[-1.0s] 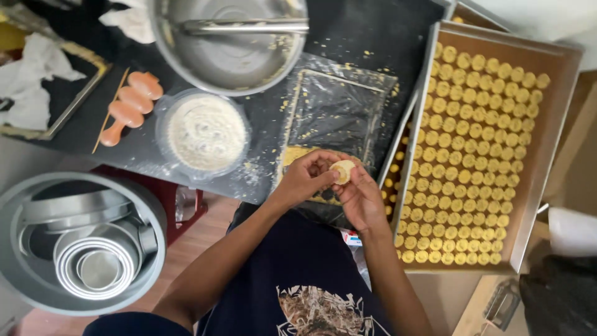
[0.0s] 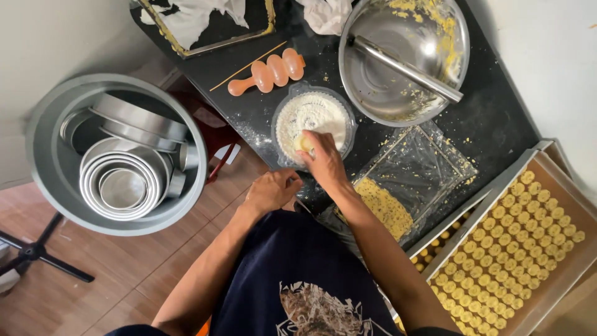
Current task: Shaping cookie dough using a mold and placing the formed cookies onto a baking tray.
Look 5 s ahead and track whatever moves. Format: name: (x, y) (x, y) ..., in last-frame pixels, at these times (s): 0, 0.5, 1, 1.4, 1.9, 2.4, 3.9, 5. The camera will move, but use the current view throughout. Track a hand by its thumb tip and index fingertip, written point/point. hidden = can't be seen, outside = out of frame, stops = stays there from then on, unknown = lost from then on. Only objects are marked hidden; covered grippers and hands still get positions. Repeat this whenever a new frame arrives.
small cream-colored cookie mold: (304, 144) (324, 152) (348, 165) (338, 152) (331, 148) (335, 145) (375, 213) (373, 212)
left hand: (300, 182)/(295, 180) (311, 184)/(306, 182) (338, 177)/(335, 166) (330, 148)/(332, 142) (322, 148)/(325, 138) (300, 139)/(308, 130) (357, 199)/(364, 192) (356, 203)/(367, 197)
right hand: (300, 154)/(304, 133) (333, 152)/(331, 142) (366, 165)/(353, 155) (351, 153)/(342, 146) (344, 147)/(336, 141) (329, 151)/(342, 131) (367, 222)/(382, 205) (364, 214)/(379, 207)

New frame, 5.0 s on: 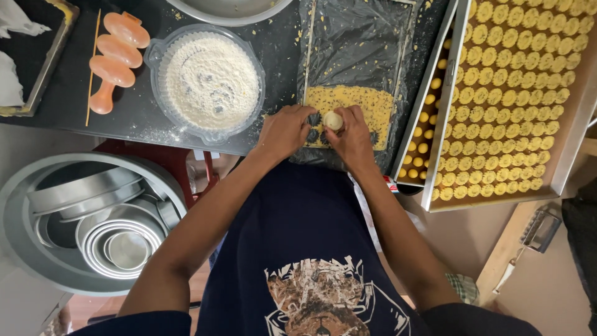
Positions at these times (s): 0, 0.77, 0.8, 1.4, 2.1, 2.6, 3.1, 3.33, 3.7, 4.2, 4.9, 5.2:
small cream-colored cookie mold: (333, 120) (334, 119) (334, 120) (334, 122) (336, 122) (335, 122) (349, 115) (362, 120) (366, 122) (360, 118) stops
left hand: (307, 126)/(314, 111) (336, 125)/(331, 112) (337, 124)/(330, 112) (337, 122)/(326, 112) (337, 124)/(327, 114) (331, 118)/(324, 108) (329, 132)/(327, 103) (364, 141)/(357, 101) (372, 138)/(365, 105) (363, 136)/(364, 104) (356, 140)/(359, 107) (349, 133)/(352, 116)
right hand: (326, 129)/(335, 112) (328, 130)/(334, 110) (328, 130)/(334, 111) (327, 126)/(336, 111) (329, 128)/(335, 112) (329, 127)/(338, 115) (353, 121)/(352, 105) (378, 120)/(364, 103) (385, 119)/(369, 110) (372, 117)/(375, 115) (370, 117)/(367, 110) (363, 117)/(363, 111)

